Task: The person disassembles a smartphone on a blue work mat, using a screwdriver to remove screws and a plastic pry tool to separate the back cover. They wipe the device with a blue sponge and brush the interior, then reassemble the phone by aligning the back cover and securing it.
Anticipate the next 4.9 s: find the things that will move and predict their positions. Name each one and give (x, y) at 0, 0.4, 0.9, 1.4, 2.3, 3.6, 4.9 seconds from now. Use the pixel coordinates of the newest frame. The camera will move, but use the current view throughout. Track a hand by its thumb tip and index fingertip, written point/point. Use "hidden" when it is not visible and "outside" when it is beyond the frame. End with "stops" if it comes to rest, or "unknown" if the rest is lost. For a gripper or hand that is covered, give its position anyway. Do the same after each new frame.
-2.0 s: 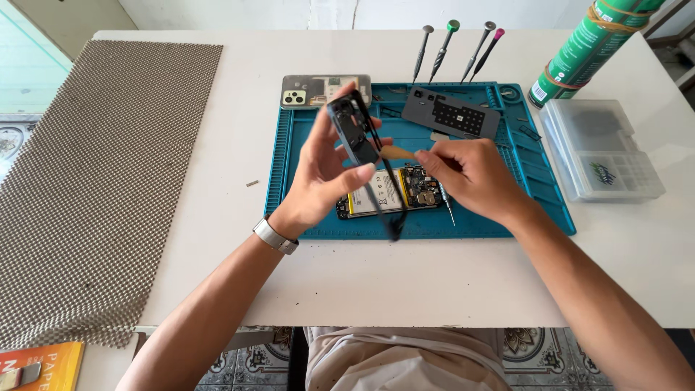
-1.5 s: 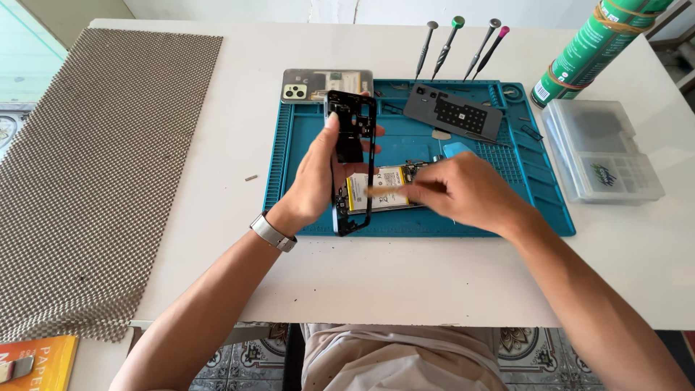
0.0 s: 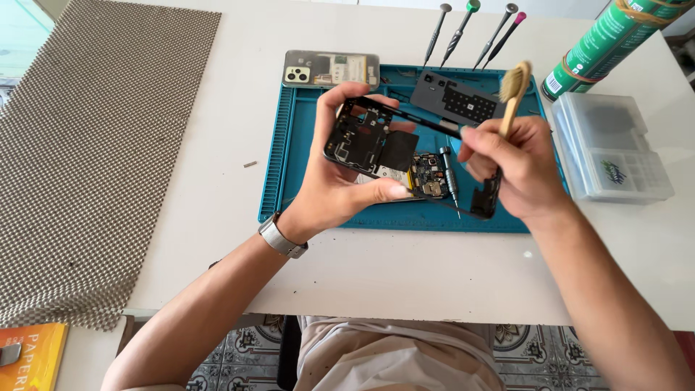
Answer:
black phone midframe: (410, 156) (439, 149) (416, 100) (375, 62) (377, 66) (400, 117) (387, 137)
wooden toothbrush: (509, 114) (546, 90) (564, 61) (374, 150) (406, 124) (468, 93) (496, 103)
left hand: (403, 196)/(365, 86) (381, 144)/(373, 78) (358, 118)/(368, 110) (336, 108)/(358, 77) (340, 109)/(367, 109) (363, 123)/(383, 126) (413, 214)/(386, 94)
right hand: (472, 134)/(468, 158) (499, 118)/(496, 141) (546, 77)/(524, 99) (391, 162)/(389, 163) (417, 139)/(411, 138) (470, 98)/(477, 106) (469, 118)/(467, 151)

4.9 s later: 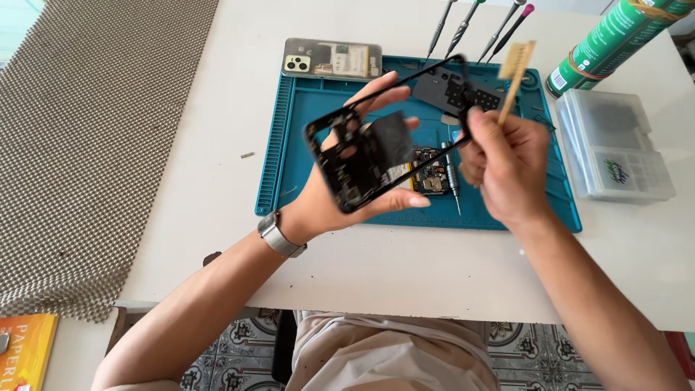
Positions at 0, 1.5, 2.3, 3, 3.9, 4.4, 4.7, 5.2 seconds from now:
black phone midframe: (393, 133) (350, 98) (367, 103) (371, 104) (345, 97) (389, 152) (396, 169) (394, 174)
wooden toothbrush: (508, 100) (389, 175) (409, 163) (404, 171) (436, 129) (442, 125) (461, 129) (468, 113)
left hand: (418, 214)/(394, 88) (302, 121)/(394, 113) (326, 130)/(398, 127) (330, 125)/(398, 127) (312, 91)/(303, 48) (363, 122)/(384, 99) (374, 134)/(408, 133) (377, 136)/(405, 131)
right hand: (479, 115)/(475, 149) (390, 179)/(407, 183) (409, 166)/(430, 171) (401, 174)/(416, 184) (439, 133)/(455, 147) (449, 130)/(460, 126) (473, 127)/(479, 124) (477, 115)/(484, 115)

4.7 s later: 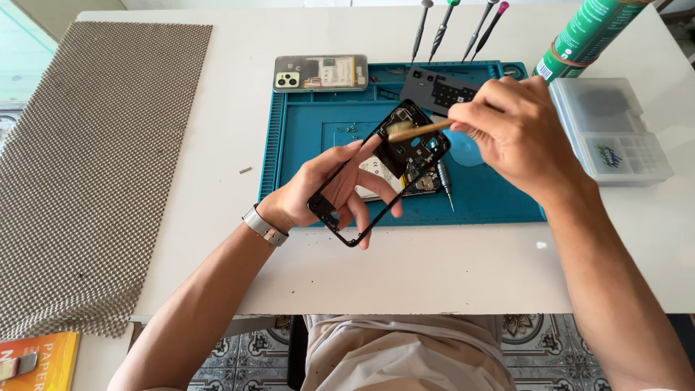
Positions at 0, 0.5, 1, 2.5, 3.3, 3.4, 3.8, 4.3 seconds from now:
black phone midframe: (379, 172) (378, 176) (369, 148) (364, 133) (362, 132) (365, 134) (360, 132) (340, 124)
wooden toothbrush: (437, 127) (442, 112) (427, 106) (423, 129) (408, 141) (404, 144) (450, 99) (427, 111)
left hand: (352, 140)/(389, 136) (355, 142)/(386, 135) (343, 126)/(375, 103) (346, 136)/(367, 98) (375, 164)/(358, 106) (379, 162)/(358, 110) (382, 164)/(341, 109) (363, 151)/(320, 92)
right hand: (448, 124)/(452, 121) (451, 113)/(457, 112) (435, 113)/(447, 115) (426, 130)/(437, 143) (410, 150)/(414, 158) (411, 151)/(419, 154) (449, 105)/(456, 120) (427, 119)/(434, 128)

